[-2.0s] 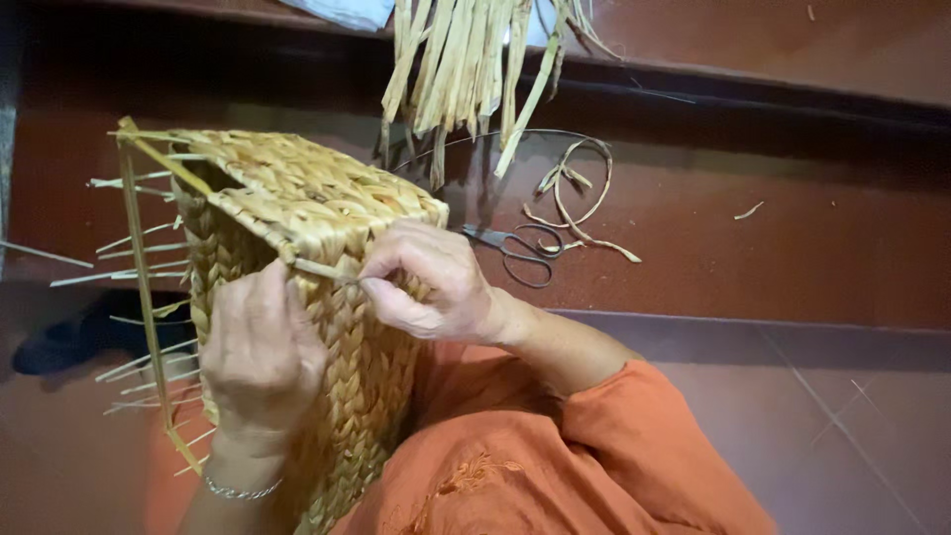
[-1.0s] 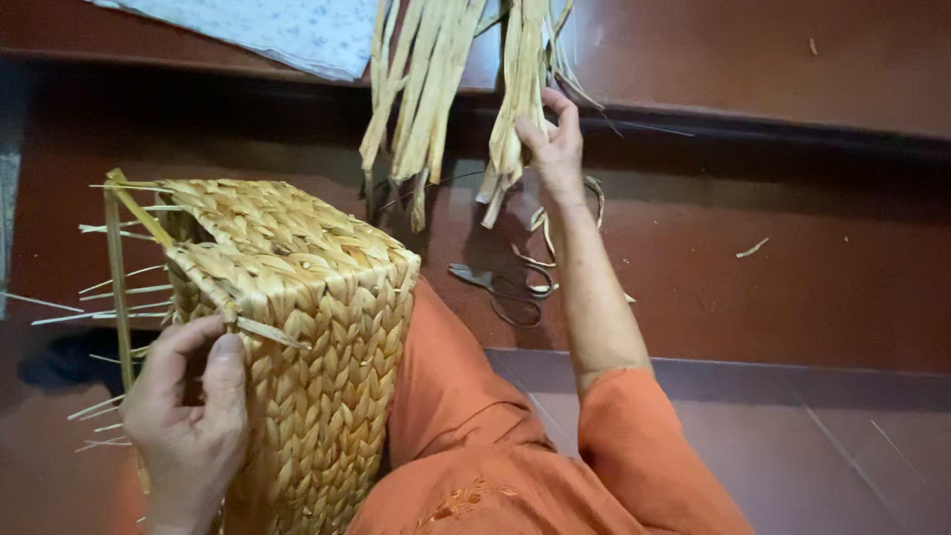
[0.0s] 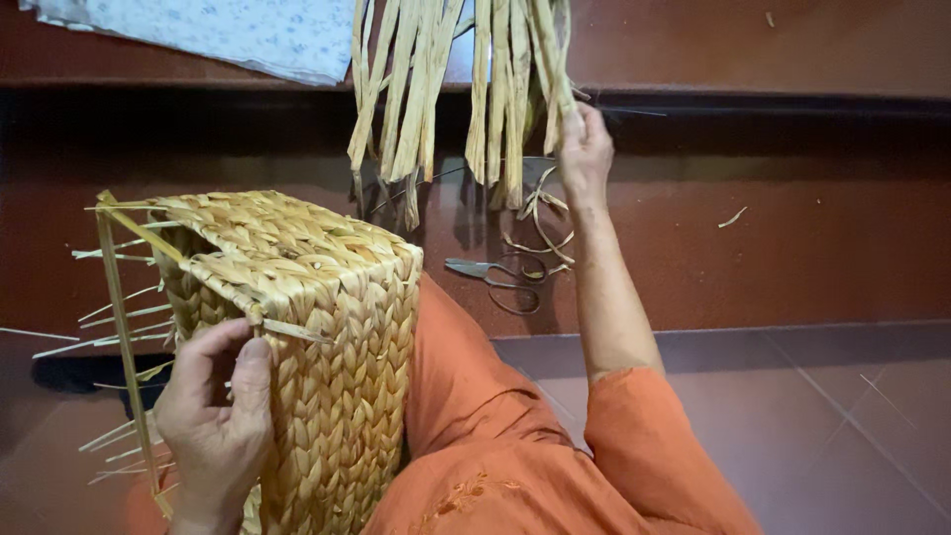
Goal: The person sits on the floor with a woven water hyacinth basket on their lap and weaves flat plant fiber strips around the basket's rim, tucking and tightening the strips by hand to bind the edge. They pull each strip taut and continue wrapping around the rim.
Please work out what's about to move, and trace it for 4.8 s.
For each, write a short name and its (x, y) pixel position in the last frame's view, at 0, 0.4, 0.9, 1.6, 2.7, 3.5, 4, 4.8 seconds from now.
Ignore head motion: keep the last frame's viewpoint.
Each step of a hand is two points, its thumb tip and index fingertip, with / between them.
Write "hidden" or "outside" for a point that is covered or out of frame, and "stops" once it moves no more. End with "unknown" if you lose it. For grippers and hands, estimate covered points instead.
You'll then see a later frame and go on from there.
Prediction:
woven water hyacinth basket: (290, 349) (281, 345) (271, 342) (253, 339) (248, 342) (253, 346) (245, 410) (245, 410)
long flat fiber strip: hidden hidden hidden hidden (475, 119) (349, 264) (202, 342) (197, 292)
bunch of dried fiber strips: (528, 82) (517, 72) (494, 76) (495, 79) (469, 71) (460, 71) stops
left hand: (260, 346)/(245, 326) (242, 346)/(227, 326) (231, 344)/(217, 323) (203, 343)/(188, 321) (193, 343)/(176, 318) (289, 352)/(260, 335) (220, 369)/(198, 341) (218, 317)/(202, 311)
right hand: (566, 99)/(568, 93) (443, 134)/(476, 97) (435, 149)/(444, 115) (525, 102)/(534, 101) (476, 129)/(475, 119) (342, 295)/(349, 298) (238, 334)/(213, 334) (235, 307)/(206, 318)

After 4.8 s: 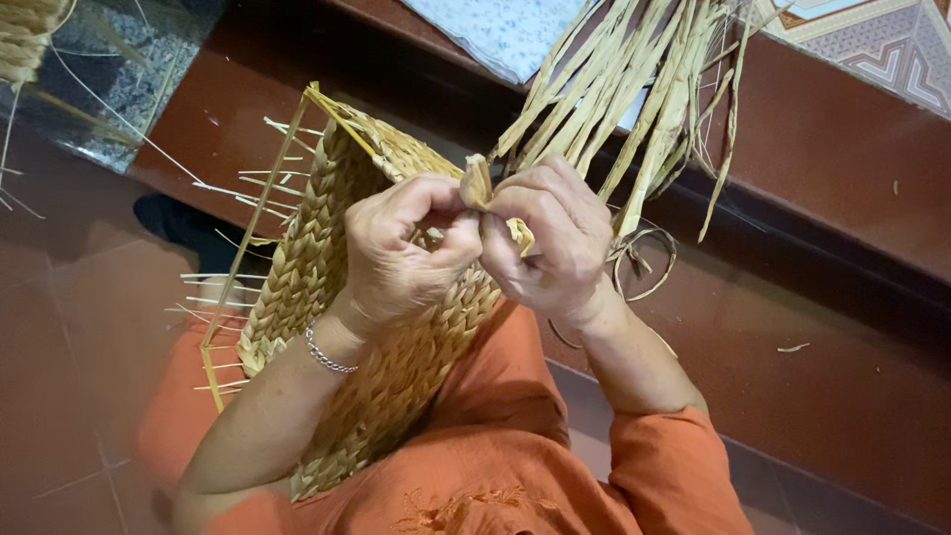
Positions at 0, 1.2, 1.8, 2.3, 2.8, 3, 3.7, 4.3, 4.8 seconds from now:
metal scissors: (564, 312) (564, 312) (564, 312) (564, 312) (564, 312) (564, 312) (564, 312) (564, 312) (550, 326)
long flat fiber strip: (478, 186) (487, 249) (446, 225) (453, 294) (588, 384) (605, 379) (585, 423) (627, 408) (588, 429)
split fiber strip: hidden hidden hidden hidden (382, 352) (392, 360) (469, 389) (468, 373) (465, 370)
left hand: (469, 212)/(466, 202) (473, 242)/(467, 231) (233, 198)/(232, 195) unknown
right hand: (493, 210)/(496, 204) (495, 240)/(501, 241) (707, 215)/(688, 228) (848, 276)/(831, 282) (638, 318)/(632, 298) (525, 391)/(517, 372) (491, 416)/(495, 372) (543, 333)/(541, 331) (570, 336)/(570, 317)

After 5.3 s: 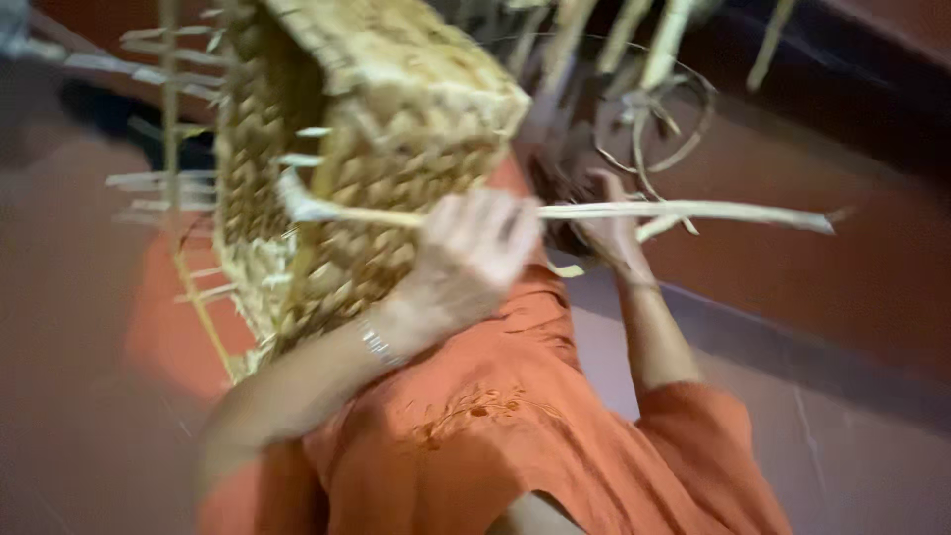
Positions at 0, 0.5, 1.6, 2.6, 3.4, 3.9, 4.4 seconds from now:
metal scissors: (562, 201) (593, 224) (610, 187) (506, 46) stops
long flat fiber strip: (572, 269) (588, 260) (568, 227) (539, 237) (589, 73) (486, 84) (485, 59)
split fiber strip: (520, 213) (538, 139) (398, 182) (371, 218) (87, 192) (214, 240) (44, 228)
left hand: (519, 227)/(518, 202) (524, 151)/(524, 140) (496, 175)/(504, 158) (462, 197)/(466, 153) outside (353, 194)/(356, 184) (352, 125)/(285, 32)
right hand: (561, 195)/(582, 158) (613, 250)/(592, 187) (565, 182)/(553, 178) (549, 199)/(552, 174) (617, 103)/(613, 97) (515, 93)/(513, 83) (501, 73)/(494, 62)

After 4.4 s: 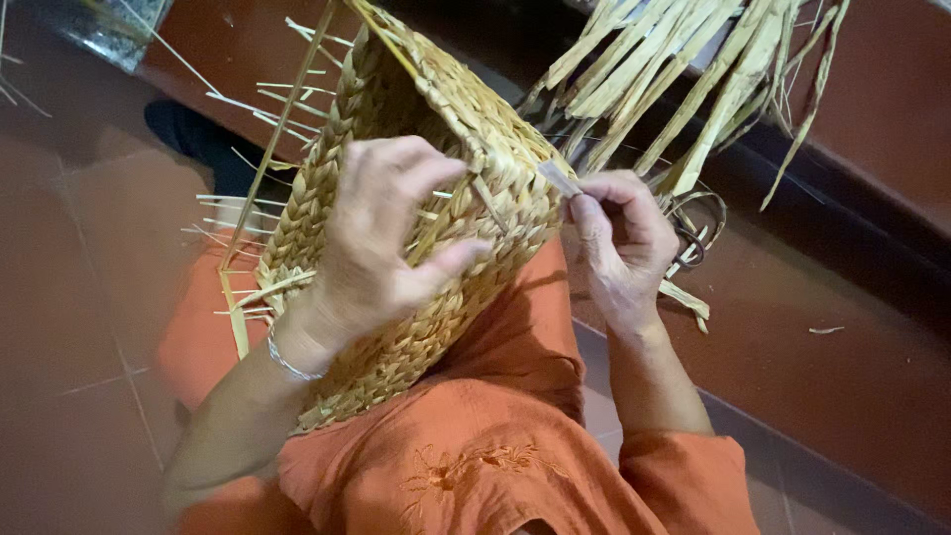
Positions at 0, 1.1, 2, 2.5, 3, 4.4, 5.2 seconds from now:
woven water hyacinth basket: (409, 223) (409, 226) (410, 244) (406, 244) (401, 241) (401, 245) (400, 256)
long flat fiber strip: (572, 190) (620, 253) (631, 278) (626, 272) (499, 199) (465, 246) (216, 247)
left hand: (475, 229)/(453, 164) (475, 190)/(474, 172) (463, 183)/(476, 172) (470, 182)/(471, 181) (449, 197)/(447, 193) (474, 256)/(458, 204) (235, 138)/(275, 148)
right hand: (583, 202)/(580, 194) (502, 189)/(526, 193) (495, 194)/(524, 204) (477, 205)/(519, 204) (496, 206)/(515, 205) (454, 339)/(463, 310) (470, 211)/(482, 202)

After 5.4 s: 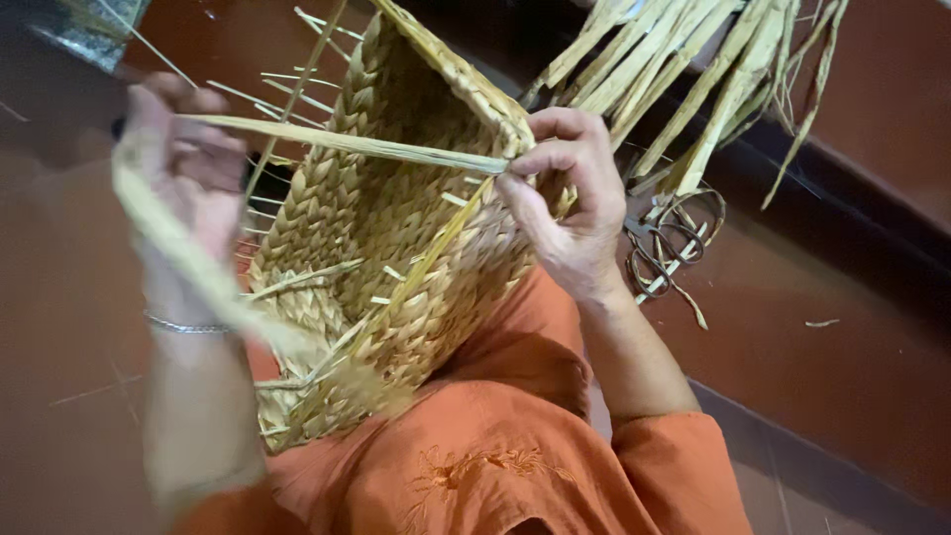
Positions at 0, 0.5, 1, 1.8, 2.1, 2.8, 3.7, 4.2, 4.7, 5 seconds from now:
woven water hyacinth basket: (401, 238) (384, 238) (409, 247) (423, 231) (426, 232) (429, 234) (427, 239) stops
long flat fiber strip: (223, 126) (183, 115) (148, 153) (43, 268) (39, 283) (45, 270) (84, 316) (104, 403) (47, 278) (123, 429)
left hand: (132, 102)/(172, 99) outside unknown

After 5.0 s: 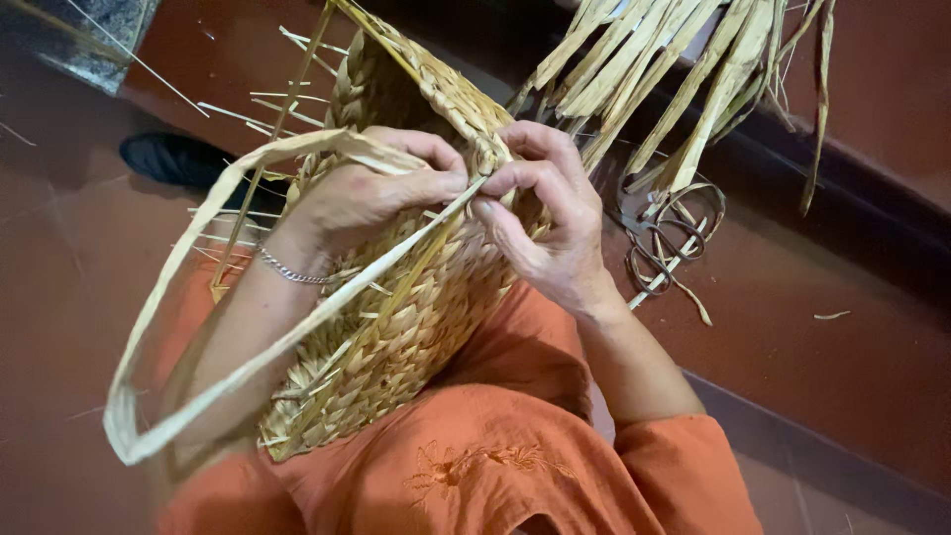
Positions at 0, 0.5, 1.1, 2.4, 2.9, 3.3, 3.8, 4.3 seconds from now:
long flat fiber strip: (122, 428) (186, 502) (158, 348) (615, 296) (602, 289) (554, 272) (509, 256) (507, 276)
left hand: (462, 190)/(464, 190) (462, 191)/(464, 193) (475, 192)/(469, 175) (478, 198)/(446, 205) (477, 216)/(481, 190) (497, 186)/(477, 192) (484, 206)/(476, 197) (489, 265)/(481, 191)
right hand: (479, 204)/(494, 182) (469, 204)/(491, 180) (492, 214)/(506, 203) (768, 403)/(769, 408) (720, 373)/(740, 374) (602, 295)/(599, 263) (515, 279)/(545, 296) (519, 335)/(528, 333)

